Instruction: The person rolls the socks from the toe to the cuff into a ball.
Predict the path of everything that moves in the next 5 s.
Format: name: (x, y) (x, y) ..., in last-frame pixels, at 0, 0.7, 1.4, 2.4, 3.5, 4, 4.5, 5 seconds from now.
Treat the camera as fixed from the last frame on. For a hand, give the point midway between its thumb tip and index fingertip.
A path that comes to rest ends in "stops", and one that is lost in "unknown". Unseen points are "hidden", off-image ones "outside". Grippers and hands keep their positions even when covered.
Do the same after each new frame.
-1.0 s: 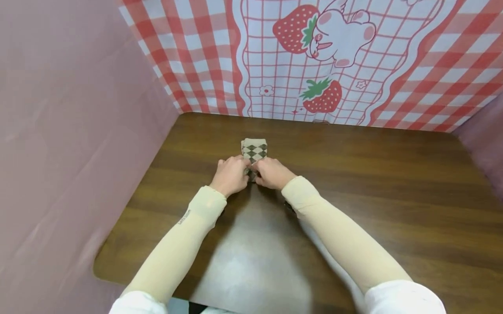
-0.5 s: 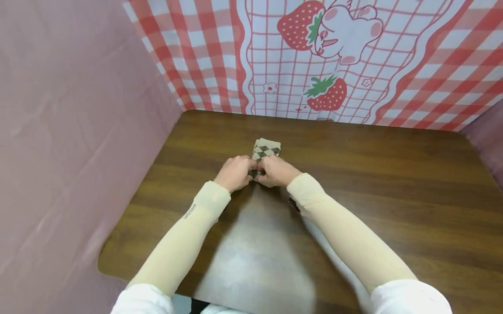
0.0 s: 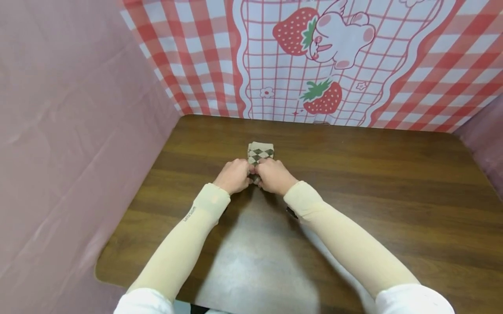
left hand: (256, 179) (260, 175) (260, 174) (261, 170) (262, 172) (262, 168) (260, 170) (260, 172)

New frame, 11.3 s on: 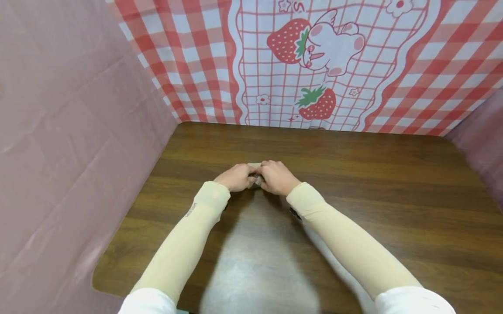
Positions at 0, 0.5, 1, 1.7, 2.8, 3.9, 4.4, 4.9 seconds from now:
beige and olive argyle socks: (257, 176) (258, 178) (258, 179) (259, 181) (262, 184) (265, 186) (267, 192) (269, 195)
left hand: (263, 177) (260, 180) (260, 181) (261, 184) (262, 184) (265, 185) (264, 188) (263, 190)
right hand: (264, 178) (264, 181) (266, 181) (264, 185) (266, 182) (276, 183) (271, 187) (268, 192)

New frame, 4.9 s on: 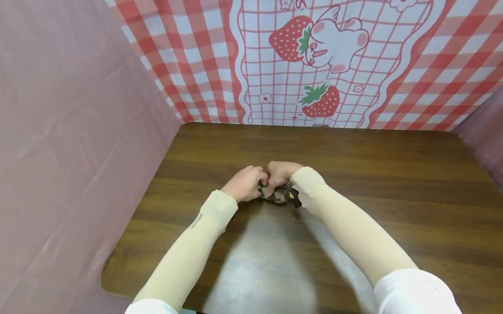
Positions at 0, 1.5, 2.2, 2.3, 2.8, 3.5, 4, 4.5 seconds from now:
beige and olive argyle socks: (273, 194) (305, 187) (308, 190) (308, 191) (307, 193) (308, 197) (303, 204) (296, 212)
left hand: (267, 190) (301, 169) (301, 174) (301, 174) (302, 175) (306, 180) (304, 183) (305, 186)
right hand: (272, 191) (311, 187) (315, 195) (316, 194) (321, 195) (324, 198) (320, 205) (307, 213)

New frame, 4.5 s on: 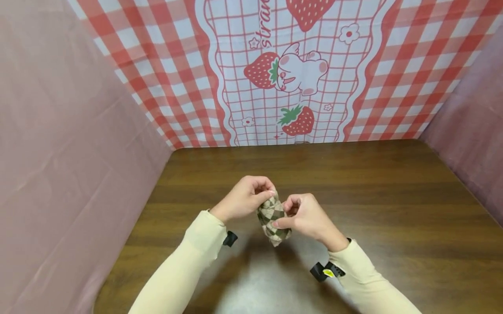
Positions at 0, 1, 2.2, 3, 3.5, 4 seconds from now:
beige and olive argyle socks: (273, 219) (291, 190) (299, 186) (292, 195) (290, 198) (291, 202)
left hand: (279, 194) (285, 194) (292, 210) (288, 197) (279, 203) (284, 205)
right hand: (283, 219) (300, 193) (304, 181) (293, 196) (294, 198) (293, 201)

